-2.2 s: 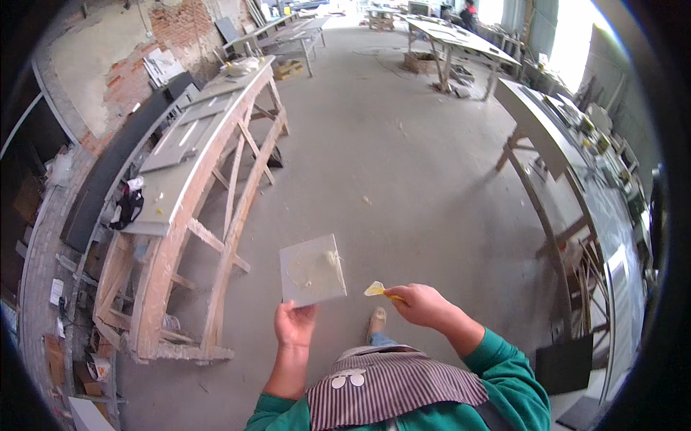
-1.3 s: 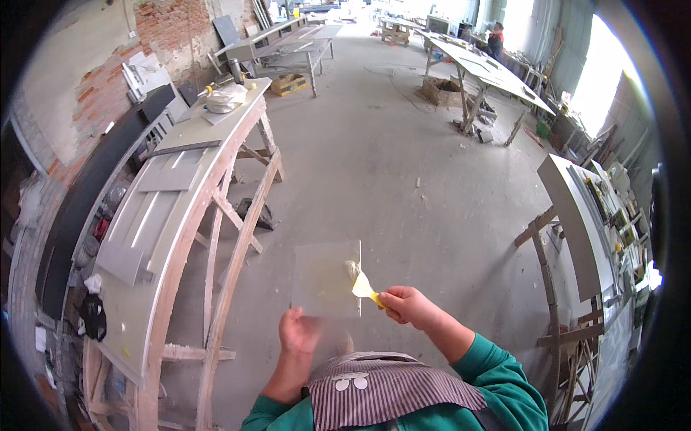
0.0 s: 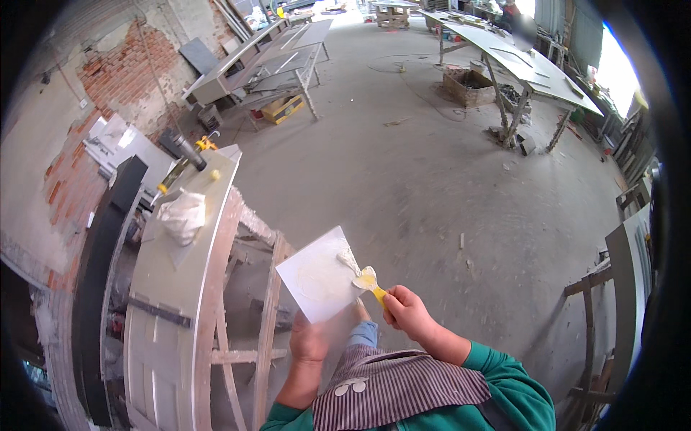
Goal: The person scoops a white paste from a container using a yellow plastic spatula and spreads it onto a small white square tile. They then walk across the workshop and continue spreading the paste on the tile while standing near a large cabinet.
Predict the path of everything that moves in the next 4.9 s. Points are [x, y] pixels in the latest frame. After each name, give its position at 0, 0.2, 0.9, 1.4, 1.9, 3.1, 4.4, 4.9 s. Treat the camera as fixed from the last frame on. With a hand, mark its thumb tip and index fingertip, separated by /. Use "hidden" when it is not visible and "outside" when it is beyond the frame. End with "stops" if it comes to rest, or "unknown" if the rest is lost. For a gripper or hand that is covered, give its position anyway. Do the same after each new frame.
small white square tile: [323, 274] [333, 232] [323, 157] [323, 150] [326, 152] [322, 160] [323, 158] [323, 151]
yellow plastic spatula: [375, 288] [374, 235] [345, 165] [338, 161] [341, 152] [329, 144] [332, 144] [356, 150]
left hand: [322, 328]/[309, 292] [322, 280]/[317, 250] [300, 180]/[306, 166] [314, 177]/[311, 162] [322, 181]/[317, 166] [323, 185]/[317, 170] [323, 182]/[318, 166] [312, 173]/[312, 161]
right hand: [384, 295]/[382, 302] [382, 241]/[380, 247] [356, 163]/[356, 171] [345, 160]/[344, 169] [350, 153]/[347, 160] [341, 152]/[336, 150] [341, 152]/[337, 151] [367, 143]/[365, 153]

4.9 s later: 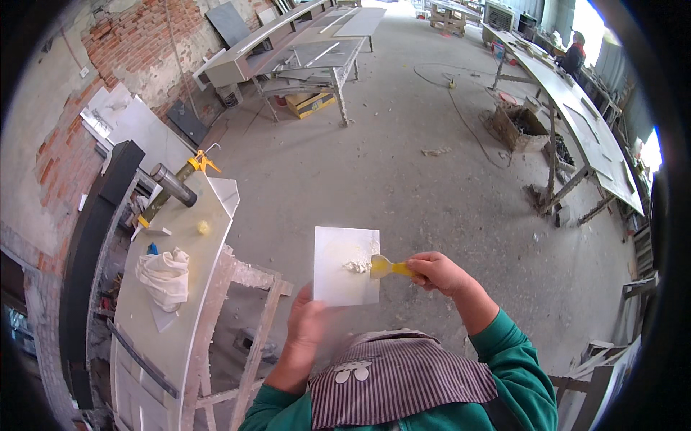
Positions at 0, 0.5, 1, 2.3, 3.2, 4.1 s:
small white square tile: [347, 266] [361, 268] [356, 260] [354, 266] [347, 265] [356, 268]
yellow plastic spatula: [391, 267] [375, 255] [367, 274] [362, 283] [391, 275] [379, 273]
left hand: [324, 303]/[328, 276] [337, 301]/[342, 273] [337, 294]/[340, 271] [339, 305]/[340, 276] [327, 303]/[328, 275] [338, 304]/[340, 274]
right hand: [408, 263]/[401, 272] [395, 266]/[384, 260] [382, 290]/[375, 279] [381, 287]/[374, 282] [409, 274]/[397, 277] [391, 288]/[385, 272]

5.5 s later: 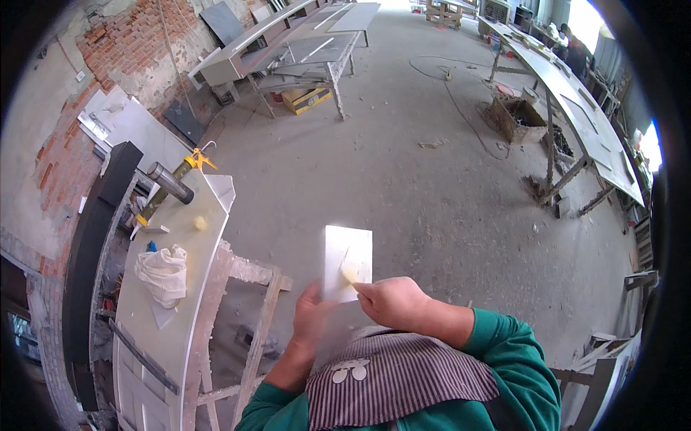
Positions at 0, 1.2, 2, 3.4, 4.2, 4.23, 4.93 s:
small white square tile: [348, 264] [368, 276] [355, 252] [387, 197] [380, 119] [381, 118] [325, 93]
yellow plastic spatula: [353, 280] [392, 262] [377, 241] [402, 193] [395, 111] [393, 109] [328, 82]
left hand: [335, 300]/[334, 275] [338, 307]/[345, 279] [331, 282]/[335, 256] [386, 237]/[377, 212] [364, 132]/[367, 125] [364, 129]/[367, 124] [328, 105]/[321, 102]
right hand: [370, 283]/[364, 278] [408, 254]/[396, 258] [386, 253]/[380, 244] [417, 205]/[407, 204] [404, 105]/[397, 111] [401, 102]/[395, 109] [344, 81]/[333, 80]

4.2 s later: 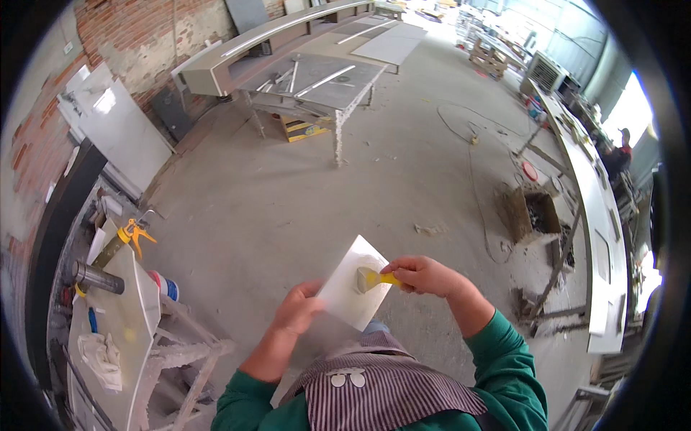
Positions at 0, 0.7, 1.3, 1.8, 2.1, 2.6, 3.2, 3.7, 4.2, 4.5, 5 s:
small white square tile: [356, 283] [293, 199] [225, 164] [190, 160] [168, 162] [144, 149] [132, 140] [144, 114] [167, 92] [169, 90] [173, 90]
yellow plastic spatula: [379, 278] [300, 187] [254, 161] [201, 152] [182, 156] [156, 144] [145, 138] [149, 117] [167, 97] [169, 95] [173, 96]
left hand: [323, 304]/[334, 282] [287, 233]/[283, 215] [229, 188]/[223, 180] [193, 176]/[191, 173] [171, 174]/[170, 175] [143, 159]/[144, 160] [128, 152]/[130, 150] [134, 123]/[139, 120] [153, 100]/[161, 96] [155, 97]/[162, 93] [158, 98]/[166, 94]
right hand: [395, 273]/[382, 274] [325, 193]/[308, 184] [264, 151]/[259, 158] [215, 148]/[216, 158] [226, 146]/[232, 154] [194, 164]/[199, 168] [195, 162]/[197, 163] [183, 147]/[186, 149] [181, 139]/[185, 141] [186, 138]/[191, 141] [187, 138]/[192, 141]

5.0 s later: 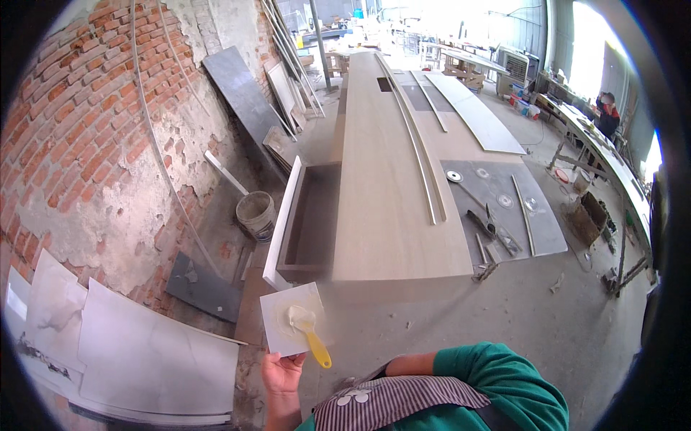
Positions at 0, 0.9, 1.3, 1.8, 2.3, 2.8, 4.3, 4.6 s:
small white square tile: [294, 319] [289, 321] [282, 317] [298, 314] [318, 311] [321, 313] [319, 326] [316, 326]
yellow plastic spatula: [311, 335] [304, 336] [296, 335] [314, 332] [346, 326] [354, 334] [347, 329] [343, 318]
narrow orange-yellow scraper: hidden [411, 369] [394, 312] [395, 332] [385, 334] [394, 332] [369, 347] [371, 336]
left hand: [275, 353]/[278, 331] [268, 356]/[269, 334] [261, 355]/[264, 329] [274, 352]/[279, 326] [312, 355]/[303, 328] [318, 361]/[309, 333] [311, 367]/[304, 341] [312, 367]/[305, 340]
right hand: [382, 382]/[380, 376] [396, 363]/[397, 360] [413, 332]/[412, 332] [403, 347]/[396, 336] [363, 346]/[366, 340] [371, 343]/[363, 351] [373, 347]/[358, 334] [370, 340]/[352, 323]

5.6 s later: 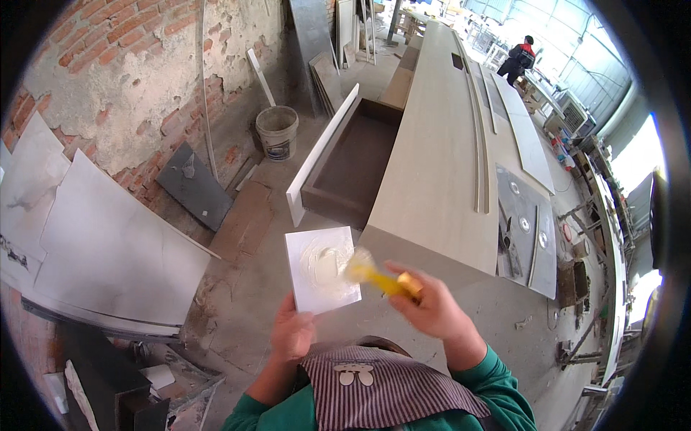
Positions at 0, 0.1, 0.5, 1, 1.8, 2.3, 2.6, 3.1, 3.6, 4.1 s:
small white square tile: [323, 270] [323, 273] [331, 288] [330, 289] [337, 289] [346, 296] [349, 299] [335, 304] [344, 302] [342, 296]
yellow plastic spatula: [374, 276] [401, 259] [394, 239] [390, 235] [422, 261] [401, 299] [381, 302] [420, 288] [388, 308] [388, 319]
narrow orange-yellow scraper: [410, 286] [440, 271] [413, 254] [409, 251] [441, 271] [439, 308] [409, 308] [442, 306] [414, 316] [414, 323]
left hand: [310, 316]/[307, 283] [306, 317]/[305, 285] [305, 325]/[308, 297] [303, 326]/[308, 297] [309, 328]/[317, 301] [313, 332]/[325, 305] [317, 334]/[328, 309] [300, 331]/[310, 305] [308, 329]/[322, 307] [310, 328]/[321, 302]
right hand: [392, 299]/[388, 274] [411, 280]/[411, 257] [409, 257]/[413, 249] [405, 251]/[410, 244] [435, 275]/[437, 272] [420, 312]/[419, 301] [398, 313]/[396, 304] [432, 307]/[431, 300] [404, 320]/[402, 320] [406, 329]/[403, 334]

